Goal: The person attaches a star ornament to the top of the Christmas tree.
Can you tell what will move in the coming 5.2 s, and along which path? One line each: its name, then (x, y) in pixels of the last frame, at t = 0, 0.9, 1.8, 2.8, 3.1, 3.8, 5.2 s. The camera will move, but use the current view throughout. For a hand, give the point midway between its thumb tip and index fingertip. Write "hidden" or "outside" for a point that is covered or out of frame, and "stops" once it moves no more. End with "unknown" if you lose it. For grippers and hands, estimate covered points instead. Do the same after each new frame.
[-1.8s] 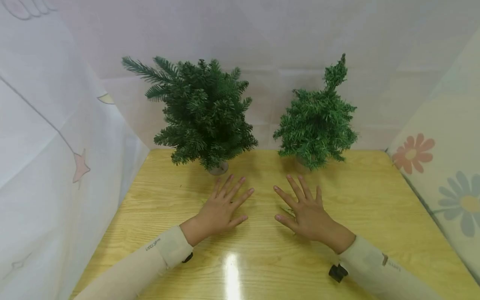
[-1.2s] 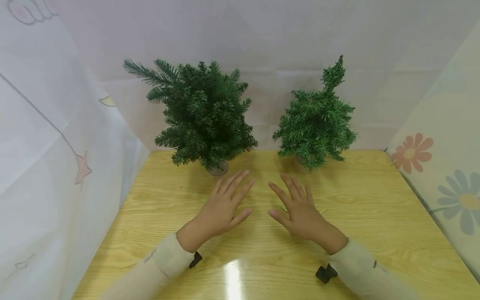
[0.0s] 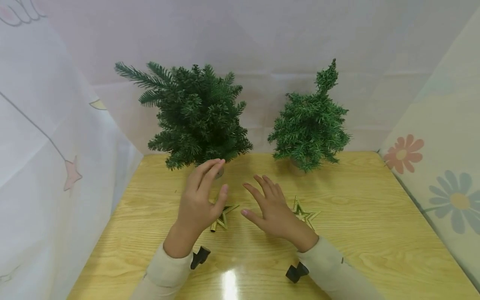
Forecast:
left hand: (219, 173) (207, 165) (212, 166) (210, 165) (210, 167) stops
right hand: (238, 198) (229, 193) (220, 193) (216, 205) (217, 207) (218, 212) (221, 215)

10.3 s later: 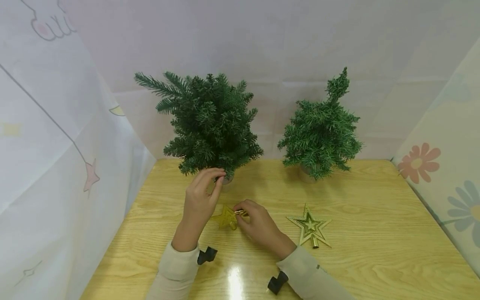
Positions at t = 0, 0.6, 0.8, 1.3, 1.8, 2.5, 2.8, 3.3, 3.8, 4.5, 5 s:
gold star tree topper: (228, 217) (229, 214) (230, 212) (235, 205) (241, 199) (249, 193) (252, 190) (254, 188) (256, 187) (257, 187) (259, 186)
right hand: (227, 214) (229, 211) (231, 210) (235, 204) (241, 198) (249, 192) (251, 190) (255, 188) (257, 188) (259, 187) (261, 186)

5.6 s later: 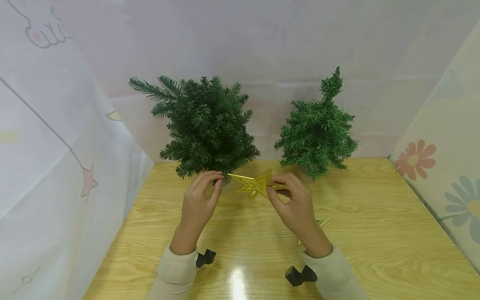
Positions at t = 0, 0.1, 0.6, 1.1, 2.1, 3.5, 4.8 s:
gold star tree topper: (258, 185) (259, 184) (262, 182) (267, 179) (271, 174) (267, 171) (258, 158)
right hand: (262, 185) (263, 185) (267, 184) (271, 182) (276, 179) (271, 177) (266, 162)

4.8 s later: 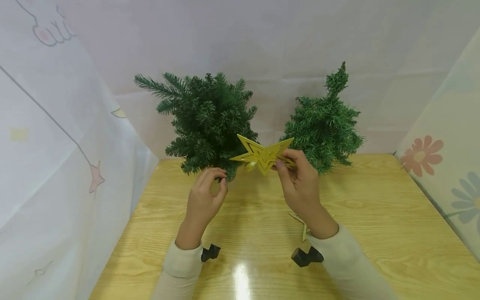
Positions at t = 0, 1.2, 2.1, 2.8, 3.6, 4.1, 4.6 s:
gold star tree topper: (263, 155) (255, 134) (252, 124) (246, 111) (240, 101) (238, 94) (235, 86)
right hand: (271, 159) (265, 137) (261, 126) (256, 113) (250, 103) (248, 95) (247, 87)

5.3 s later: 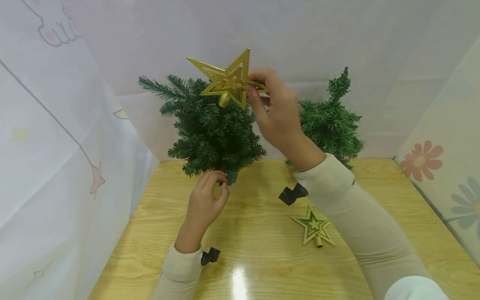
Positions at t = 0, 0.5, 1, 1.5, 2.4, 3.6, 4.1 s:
gold star tree topper: (229, 83) (220, 77) (213, 76) (208, 81) (206, 86) (206, 93) (207, 95)
right hand: (240, 82) (230, 77) (220, 72) (216, 76) (212, 81) (210, 88) (210, 90)

